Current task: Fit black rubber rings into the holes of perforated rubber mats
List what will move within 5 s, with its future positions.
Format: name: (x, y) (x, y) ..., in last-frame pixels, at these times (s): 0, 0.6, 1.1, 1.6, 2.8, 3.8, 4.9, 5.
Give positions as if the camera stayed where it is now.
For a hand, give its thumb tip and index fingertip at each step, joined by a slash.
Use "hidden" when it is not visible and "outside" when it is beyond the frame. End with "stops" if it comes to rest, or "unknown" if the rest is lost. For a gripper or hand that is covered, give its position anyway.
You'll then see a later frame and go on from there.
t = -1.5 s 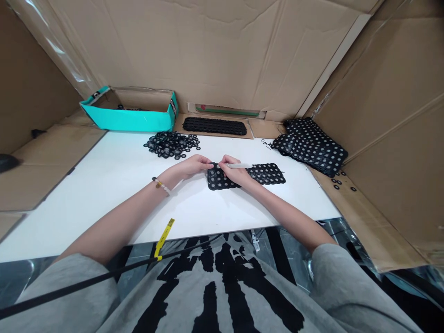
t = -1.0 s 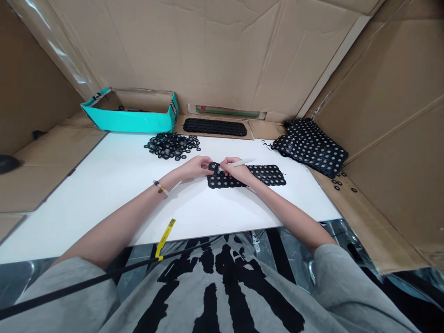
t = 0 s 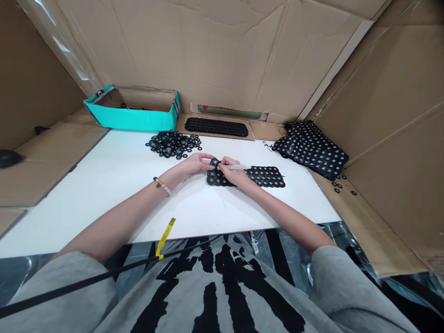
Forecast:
black perforated rubber mat: (245, 176) (233, 176) (232, 176) stops
white pen-shaped tool: (235, 166) (228, 162) (223, 171) (223, 170) (222, 168) (222, 170) (228, 159) (228, 159)
left hand: (217, 170)/(215, 160) (201, 174)/(194, 176) (200, 177)/(193, 177) (200, 176)/(192, 175) (197, 175)/(197, 170) (198, 176)/(191, 177) (198, 177)/(196, 176) (201, 178)/(202, 174)
right hand: (219, 164)/(222, 169) (210, 160)/(212, 166) (204, 170)/(207, 175) (204, 169)/(207, 173) (204, 164)/(207, 175) (205, 171)/(204, 172) (214, 157)/(212, 159) (213, 159)/(212, 161)

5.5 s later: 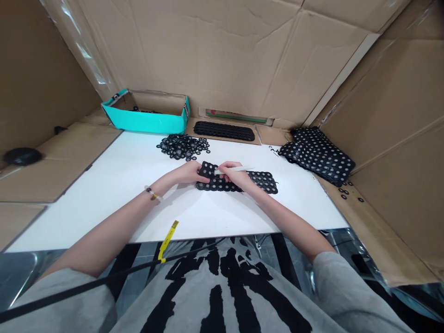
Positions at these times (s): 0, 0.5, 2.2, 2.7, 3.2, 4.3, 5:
left hand: (209, 182)/(201, 181) (210, 176)/(207, 175) (208, 176)/(206, 173) (210, 179)/(209, 173) (211, 174)/(208, 169) (209, 178)/(208, 173) (208, 180)/(207, 174)
right hand: (219, 168)/(217, 172) (216, 170)/(216, 174) (212, 174)/(212, 179) (216, 166)/(218, 170) (220, 162)/(220, 167) (215, 169)/(216, 174) (213, 173)/(215, 179)

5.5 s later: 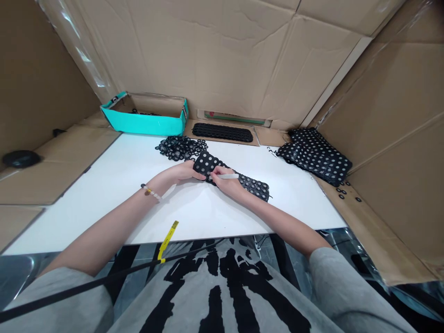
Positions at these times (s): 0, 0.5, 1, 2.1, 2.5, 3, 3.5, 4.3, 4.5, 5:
white pen-shaped tool: (225, 177) (233, 165) (237, 164) (233, 169) (234, 169) (230, 174) (233, 171) (231, 174) (230, 176) (226, 177)
left hand: (207, 180)/(206, 174) (211, 182)/(212, 170) (217, 183)/(217, 163) (211, 170)/(207, 173) (212, 169)/(208, 172) (213, 171)/(209, 172) (207, 177)/(208, 170) stops
right hand: (212, 174)/(213, 180) (220, 157)/(218, 164) (225, 155)/(222, 161) (219, 167)/(216, 170) (221, 168)/(217, 170) (216, 170)/(215, 173) (217, 171)/(215, 173) (216, 172)/(214, 174) (215, 172)/(214, 176) (214, 173)/(213, 178)

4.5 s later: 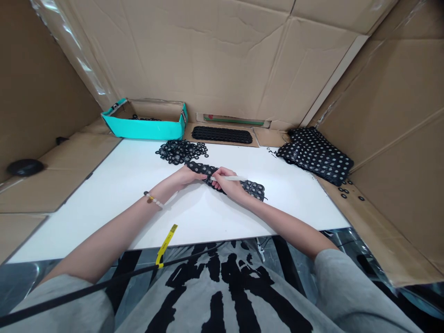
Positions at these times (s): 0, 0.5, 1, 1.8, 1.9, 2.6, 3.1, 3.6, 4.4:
white pen-shaped tool: (230, 179) (226, 179) (237, 164) (235, 168) (236, 169) (232, 174) (234, 171) (233, 173) (238, 168)
right hand: (215, 175)/(214, 179) (213, 175)/(213, 180) (225, 159)/(223, 163) (220, 164)/(222, 171) (220, 163)/(221, 171) (217, 170)/(219, 177) (218, 170)/(221, 175) (217, 170)/(219, 178) (220, 165)/(222, 171)

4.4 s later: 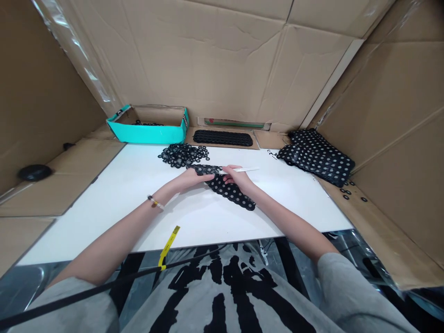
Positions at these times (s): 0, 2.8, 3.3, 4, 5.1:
white pen-shaped tool: (239, 170) (237, 171) (245, 165) (242, 171) (249, 168)
right hand: (221, 168)/(224, 173) (220, 170)/(223, 176) (225, 162)/(229, 167) (223, 166)/(226, 173) (228, 162)/(230, 171)

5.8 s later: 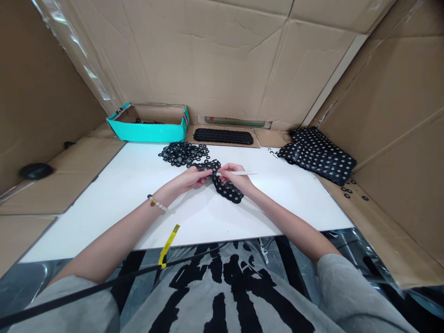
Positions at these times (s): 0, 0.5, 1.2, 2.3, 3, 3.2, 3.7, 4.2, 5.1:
white pen-shaped tool: (237, 173) (236, 173) (245, 164) (237, 172) (234, 179) (233, 177) (238, 173) (234, 177) (245, 167)
left hand: (216, 173)/(205, 179) (216, 173)/(204, 180) (212, 166)/(211, 167) (216, 172)/(204, 174) (216, 169)/(211, 171) (217, 170)/(212, 173) (215, 172)/(202, 179) (215, 173)/(203, 179) (220, 173)/(219, 173)
right hand: (221, 172)/(219, 172) (219, 174)/(218, 173) (228, 163)/(229, 164) (222, 171)/(223, 173) (218, 172)/(218, 180) (218, 170)/(219, 178) (221, 170)/(222, 177) (219, 174)/(221, 181) (223, 163)/(227, 169)

